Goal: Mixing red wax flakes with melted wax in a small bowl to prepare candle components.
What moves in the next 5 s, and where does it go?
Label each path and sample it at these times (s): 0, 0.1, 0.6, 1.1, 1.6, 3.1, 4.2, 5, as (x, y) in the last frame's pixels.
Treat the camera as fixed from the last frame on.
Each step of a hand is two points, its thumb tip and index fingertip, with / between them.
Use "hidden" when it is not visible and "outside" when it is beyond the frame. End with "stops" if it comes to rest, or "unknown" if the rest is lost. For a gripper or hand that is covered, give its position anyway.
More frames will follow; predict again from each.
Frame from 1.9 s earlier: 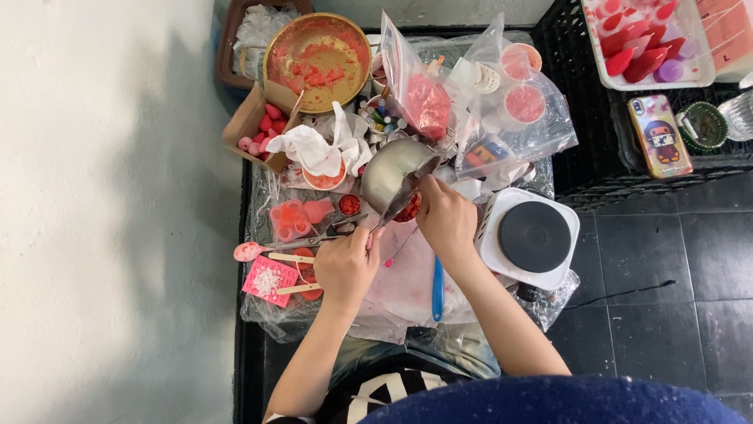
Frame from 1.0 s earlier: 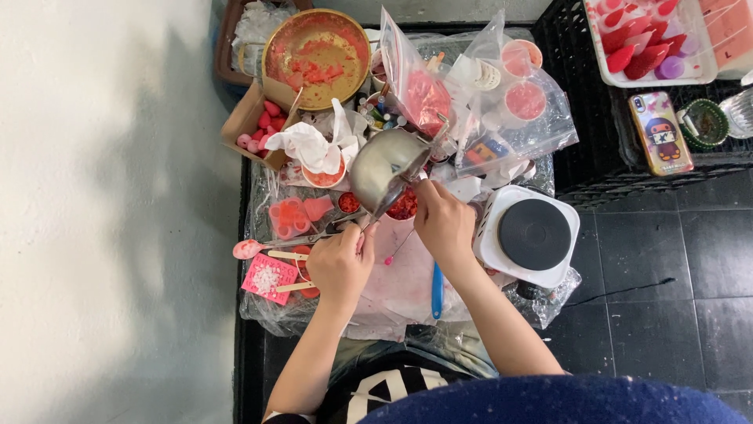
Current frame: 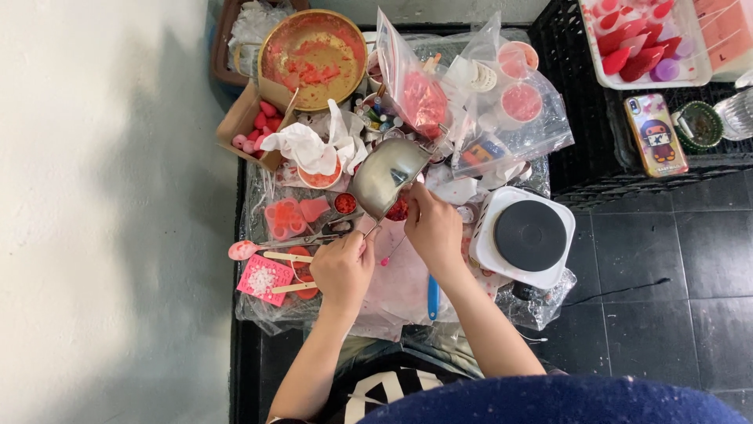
steel melting pot with wire handle: (389, 177) (390, 177) (389, 179) (398, 170) (387, 173) (373, 169) (372, 171) (368, 178)
small thin metal scraper: hidden hidden hidden hidden (401, 192) (404, 191) (409, 177) (406, 185)
left hand: (374, 232)/(361, 250) (370, 234)/(358, 250) (372, 232)/(359, 253) (381, 224)/(368, 239) (374, 224)/(358, 243) (367, 219)/(345, 248) (366, 221)/(344, 252) (363, 227)/(350, 238)
right hand: (414, 201)/(413, 198) (417, 196)/(417, 193) (411, 200)/(409, 195) (399, 199)/(404, 199) (404, 201)/(405, 198) (412, 200)/(409, 189) (416, 183)/(418, 177) (416, 192)/(419, 185)

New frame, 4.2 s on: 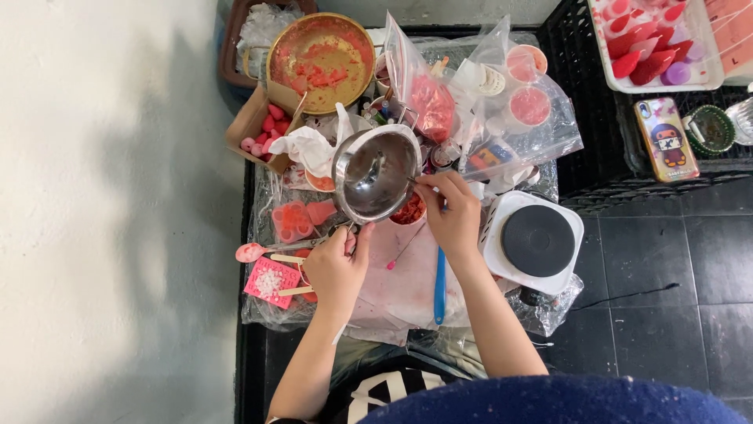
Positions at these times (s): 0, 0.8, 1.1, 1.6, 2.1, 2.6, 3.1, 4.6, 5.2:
steel melting pot with wire handle: (376, 173) (372, 180) (376, 179) (377, 175) (379, 178) (375, 175) (377, 176) (393, 254) (402, 253)
small thin metal scraper: (413, 180) (410, 188) (408, 203) (418, 188) (405, 179) (411, 182) (405, 147) (412, 251) (413, 246)
left hand: (370, 224)/(348, 254) (366, 229)/(354, 240) (371, 227)/(351, 251) (370, 225)/(349, 252) (372, 228)/(351, 253) (370, 227)/(350, 253) (368, 229)/(350, 253) (389, 299)/(369, 283) (395, 266)/(395, 218)
right hand: (420, 186)/(422, 180) (420, 195)/(422, 188) (409, 205)/(416, 198) (427, 196)/(423, 181) (412, 181)/(411, 174) (421, 191)/(420, 183) (416, 168)/(408, 155) (418, 255)/(419, 251) (435, 240)/(428, 234)

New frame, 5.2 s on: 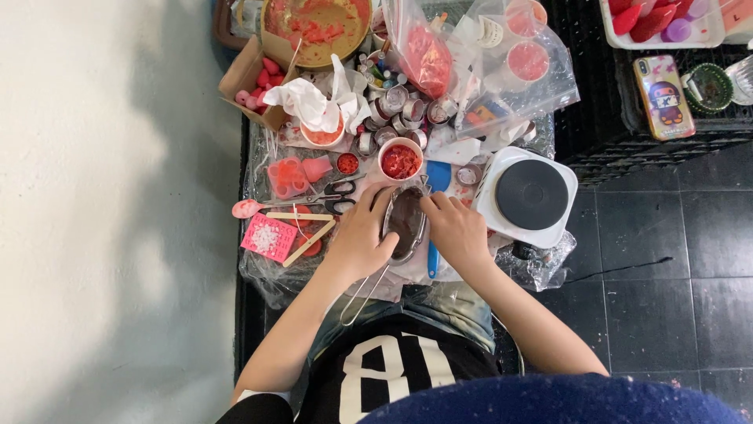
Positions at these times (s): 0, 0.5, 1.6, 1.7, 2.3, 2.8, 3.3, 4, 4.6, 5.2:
small thin metal scraper: (412, 218) (413, 215) (413, 215) hidden hidden hidden hidden hidden (426, 220) (405, 159)
left hand: (394, 237)/(394, 188) (398, 229)/(397, 185) (397, 228)/(398, 182) (397, 228)/(397, 184) (398, 227)/(401, 183) (397, 225)/(401, 183) (396, 223)/(403, 180) (398, 222)/(406, 180) (384, 230)/(389, 189) (387, 241)/(392, 198)
right hand: (434, 211)/(428, 205) (434, 227)/(421, 214) (433, 230)/(422, 216) (433, 235)/(423, 221) (435, 234)/(422, 219) (435, 231)/(421, 215) (418, 237)/(409, 233) (428, 242)/(412, 229) (437, 232)/(442, 226) (412, 161)/(414, 156)

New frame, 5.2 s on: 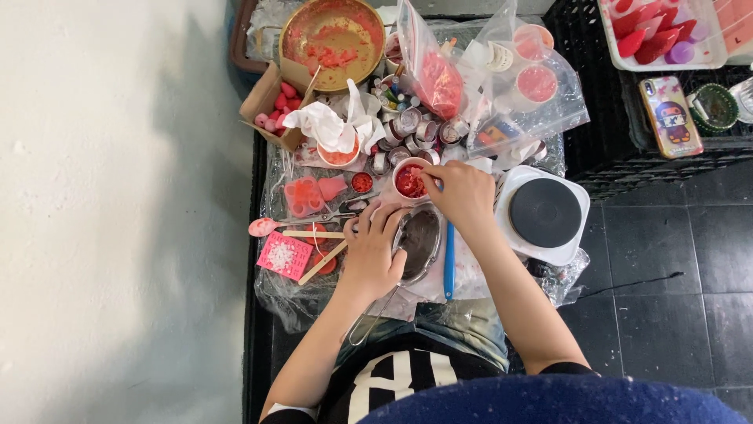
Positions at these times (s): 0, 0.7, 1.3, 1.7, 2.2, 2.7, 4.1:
small thin metal scraper: (418, 173) (419, 169) (417, 170) (418, 167) (426, 166) (436, 172) hidden
left hand: (401, 252)/(406, 210) (399, 253)/(402, 211) (398, 250)/(399, 207) (397, 250)/(400, 207) (398, 250)/(399, 207) (392, 242)/(394, 202) (397, 223)/(398, 198)
right hand: (424, 175)/(426, 170) (422, 174)/(428, 170) (426, 175)/(422, 169) (425, 173)/(423, 166) (427, 172)/(431, 166) (436, 175)/(440, 167) (442, 230)/(432, 224)

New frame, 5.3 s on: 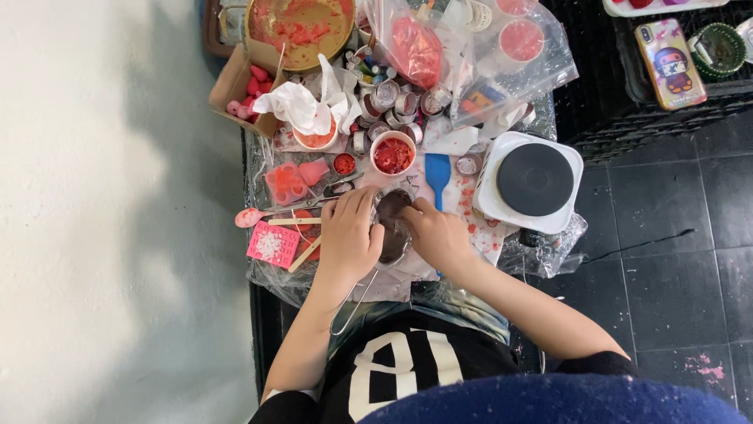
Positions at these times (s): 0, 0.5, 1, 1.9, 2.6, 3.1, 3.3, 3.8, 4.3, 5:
steel melting pot with wire handle: (389, 226) (391, 227) (399, 222) (402, 215) (404, 215) (397, 219) (398, 218) (401, 218) (399, 214) (384, 228)
small thin metal scraper: hidden hidden (407, 225) (411, 222) (407, 227) (400, 234) (395, 237) (403, 228) (387, 245) (419, 164)
left hand: (376, 224)/(374, 188) (376, 229)/(375, 193) (387, 230)/(386, 191) (386, 220)/(384, 182) (382, 224)/(383, 187) (376, 230)/(375, 195) (377, 234)/(375, 202) (381, 233)/(377, 205) (377, 234)/(372, 208) (349, 231)/(348, 204)
right hand: (405, 226)/(403, 222) (400, 229)/(400, 224) (415, 230)/(408, 224) (427, 229)/(419, 222) (415, 236)/(408, 232) (405, 244)/(400, 239) (403, 241)/(400, 241) (405, 236)/(403, 230) (393, 249)/(391, 249) (426, 172)/(430, 167)

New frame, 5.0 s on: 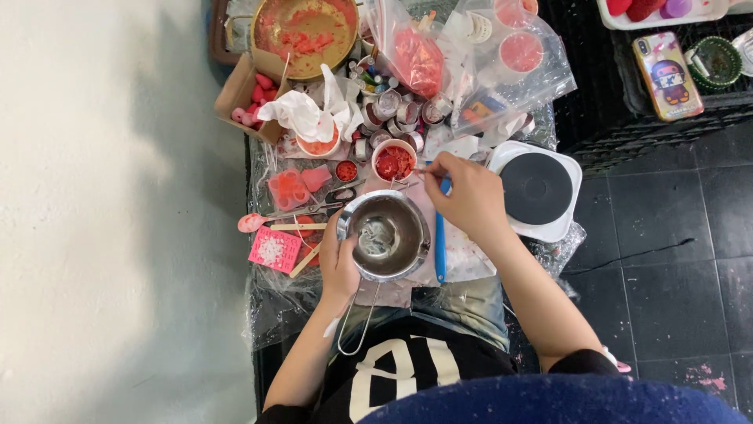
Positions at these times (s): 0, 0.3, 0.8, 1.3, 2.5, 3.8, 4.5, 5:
steel melting pot with wire handle: (385, 234) (385, 245) (395, 242) (393, 241) (396, 242) (413, 238) (388, 236) (392, 231)
small thin metal scraper: (419, 172) (402, 164) (397, 154) (404, 145) (402, 143) (438, 201) (416, 217) hidden
left hand: (350, 238)/(349, 211) (349, 245)/(348, 216) (358, 235)/(358, 211) (364, 233)/(359, 215) (374, 289)/(359, 275) (386, 235)/(394, 210) (379, 246)/(365, 201) (382, 233)/(381, 194)
right hand: (426, 180)/(430, 175) (398, 161)/(420, 157) (396, 161)/(403, 155) (402, 149)/(406, 142) (402, 147)/(408, 139) (433, 210)/(439, 197) (424, 221)/(426, 207) (417, 222)/(406, 212)

